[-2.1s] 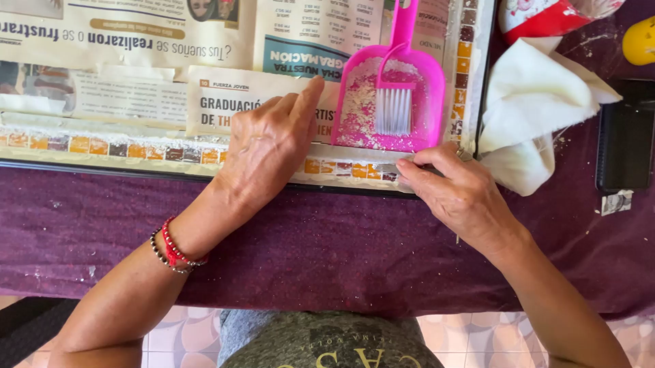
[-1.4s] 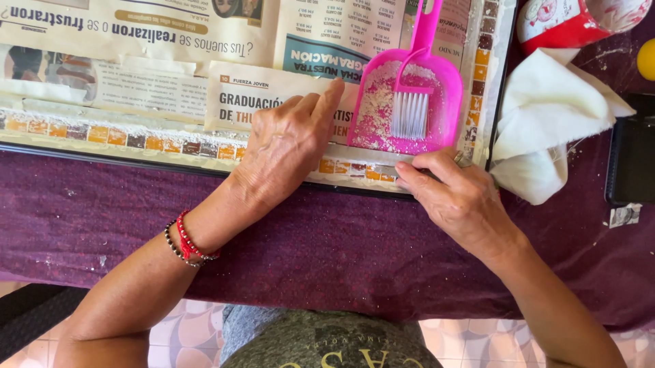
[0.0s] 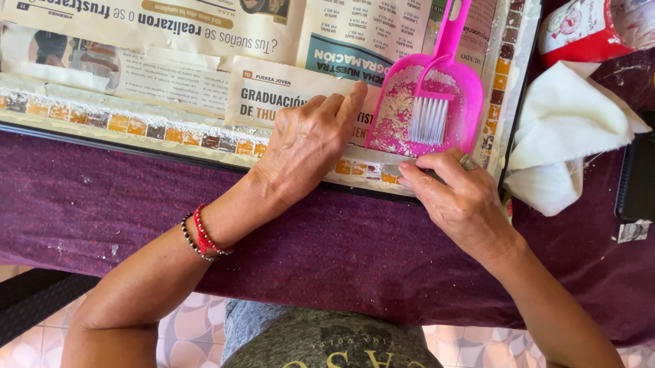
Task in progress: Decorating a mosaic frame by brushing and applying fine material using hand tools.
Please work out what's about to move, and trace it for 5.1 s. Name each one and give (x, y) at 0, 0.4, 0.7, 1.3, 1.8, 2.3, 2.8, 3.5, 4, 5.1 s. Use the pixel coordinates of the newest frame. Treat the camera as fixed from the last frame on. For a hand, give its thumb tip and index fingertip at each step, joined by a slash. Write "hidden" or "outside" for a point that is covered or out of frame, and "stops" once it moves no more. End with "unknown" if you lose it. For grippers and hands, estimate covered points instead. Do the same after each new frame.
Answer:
flat metal scraping tool: (379, 157) (374, 156) (372, 156) (399, 163) (461, 148) (486, 188) (515, 177) (518, 178) (497, 172) (495, 173)
left hand: (333, 114)/(359, 83) (334, 117)/(359, 82) (336, 116)/(361, 82) (357, 118)/(366, 94) (357, 149)/(343, 159) (375, 170)/(363, 169) (417, 182)/(409, 172) (449, 184)/(459, 181) (424, 189)/(443, 187) (450, 186)/(455, 181)
right hand: (406, 174)/(401, 165) (397, 170)/(393, 163) (387, 172)/(385, 164) (420, 179)/(422, 166) (451, 160)/(468, 142) (481, 190)/(485, 179) (519, 185)/(513, 168) (527, 188)/(519, 170) (503, 183)/(507, 169) (505, 184)/(502, 169)

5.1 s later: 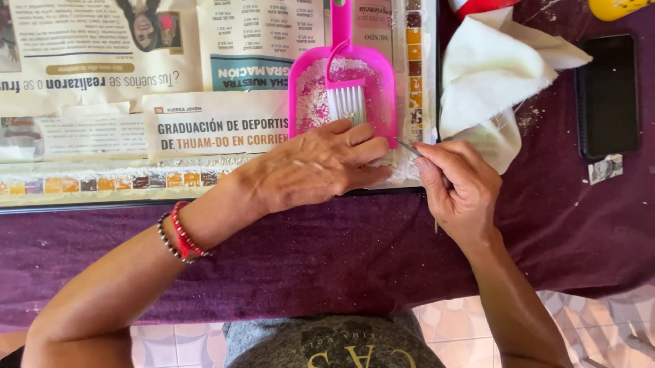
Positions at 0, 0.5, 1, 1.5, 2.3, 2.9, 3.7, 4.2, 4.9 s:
flat metal scraping tool: (411, 149) (413, 151) (413, 146) (427, 138) (386, 113) (388, 136) (396, 135) (446, 138) (460, 125)
left hand: (373, 173)/(377, 166) (375, 164)/(363, 169) (369, 166)/(371, 163) (339, 174)/(358, 174) (336, 180)/(344, 180) (346, 180)/(361, 182) (354, 177)/(364, 180) (353, 182)/(367, 181) (291, 77)/(318, 70)
right hand: (422, 159)/(418, 144) (421, 159)/(418, 146) (421, 157)/(419, 140) (433, 148)/(427, 127) (399, 134)/(390, 124) (385, 143)/(385, 125) (409, 153)/(400, 144) (469, 148)/(452, 131) (447, 126)/(465, 89)

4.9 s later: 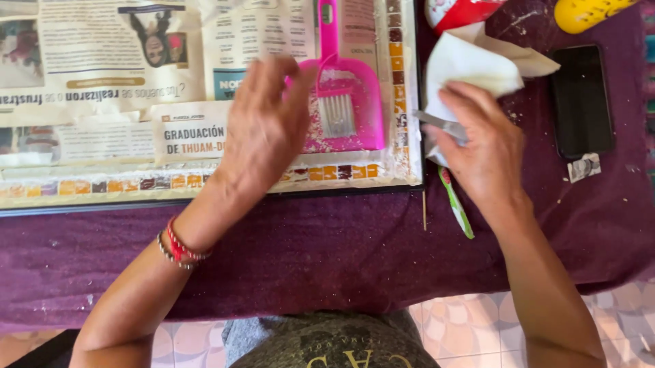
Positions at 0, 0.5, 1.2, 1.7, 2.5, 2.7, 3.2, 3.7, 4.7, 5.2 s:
pink plastic dustpan: (336, 99) (333, 99) (359, 110) (344, 121) (358, 126) (343, 124) (347, 126) stops
small pink brush with white bristles: (336, 102) (336, 102) (359, 111) (346, 119) (359, 122) (354, 125) (359, 98) (423, 104) (401, 135) (410, 143)
flat metal scraping tool: (440, 125) (503, 124) (446, 132) (418, 131) (417, 115) (340, 125) (356, 123) (450, 125) (417, 159) (428, 169)
white cloth rag: (475, 80) (474, 94) (477, 87) stops
left hand: (284, 82)/(308, 75) (306, 65)/(303, 83) (319, 106)/(308, 93) (312, 147)/(281, 89) (327, 143)/(317, 136) (316, 153)/(306, 147) (279, 122)/(311, 77) (302, 137)/(310, 137) (305, 125)/(292, 153) (302, 131)/(294, 156)
right hand: (429, 127)/(442, 91) (484, 134)/(494, 108) (450, 152)/(456, 125) (432, 149)/(426, 129) (395, 132)/(405, 112) (345, 139)/(353, 124) (367, 131)/(363, 111) (425, 111)/(426, 102) (395, 147)/(398, 138) (404, 152)/(413, 150)

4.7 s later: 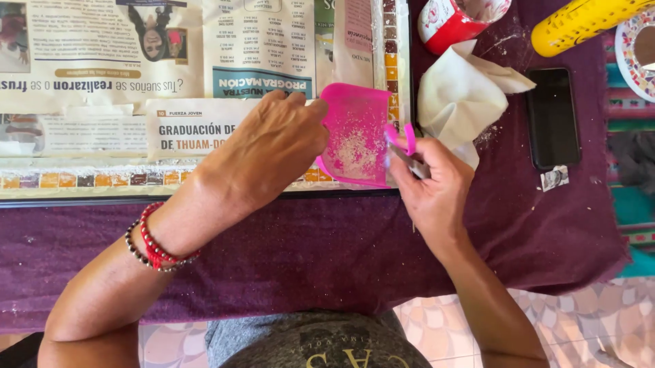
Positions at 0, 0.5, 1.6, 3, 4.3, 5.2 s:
small pink brush with white bristles: (395, 141) (403, 149) (415, 142) (393, 158) (377, 163) (440, 145)
flat metal scraping tool: (411, 164) (421, 173) (431, 167) (407, 183) (387, 190) (457, 178)
left hand: (305, 127)/(292, 153) (302, 132)/(293, 156) (297, 138)/(293, 158) (297, 137)/(293, 153) (280, 135)/(294, 145) (297, 153)/(318, 143)
right hand: (391, 151)/(394, 143) (399, 157)/(407, 155) (413, 148)/(421, 142) (387, 169)/(398, 170) (379, 176)/(387, 181) (448, 151)/(460, 145)

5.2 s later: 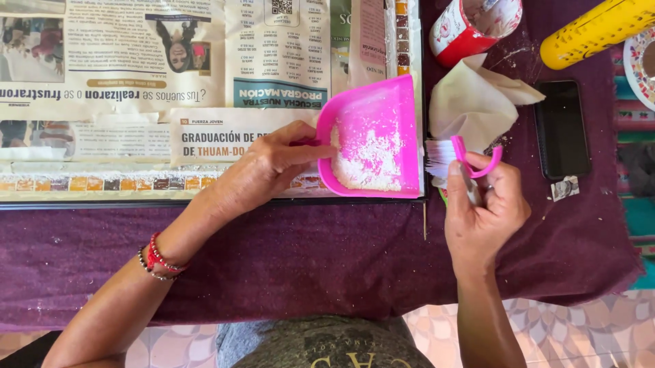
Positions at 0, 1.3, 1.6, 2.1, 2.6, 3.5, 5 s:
pink plastic dustpan: (366, 140) (339, 106) stops
small pink brush with white bristles: (453, 154) (347, 111) stops
flat metal scraping tool: (471, 187) (436, 88) (442, 88) (425, 88) (418, 91) (421, 95) (425, 93)
left hand: (315, 161)/(336, 152) (302, 127)/(311, 90) (388, 219)/(401, 209) (373, 196)/(393, 177) (373, 195)/(392, 175) (373, 192)/(399, 176) (374, 194)/(399, 176)
right hand: (462, 160)/(474, 155) (446, 99)/(430, 76) (450, 91)/(459, 84) (428, 70)/(422, 82) (413, 80)/(413, 83) (424, 73)/(425, 64) (430, 67)/(429, 59)

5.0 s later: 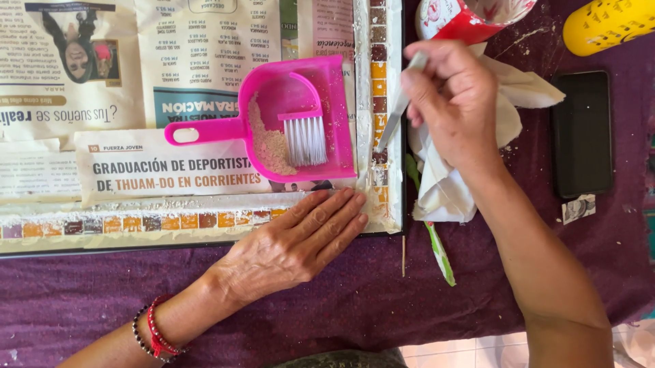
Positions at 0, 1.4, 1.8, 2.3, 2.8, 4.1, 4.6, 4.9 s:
flat metal scraping tool: (400, 104) (391, 119) (394, 118) (395, 122) (394, 131) (394, 127) (388, 138) (389, 136)
right hand: (406, 69)/(406, 58) (389, 91)/(392, 81) (388, 94)/(395, 80) (392, 94)/(396, 85) (387, 109)/(390, 99) (395, 96)/(397, 84) (382, 117)/(384, 106) (383, 113)/(387, 101)

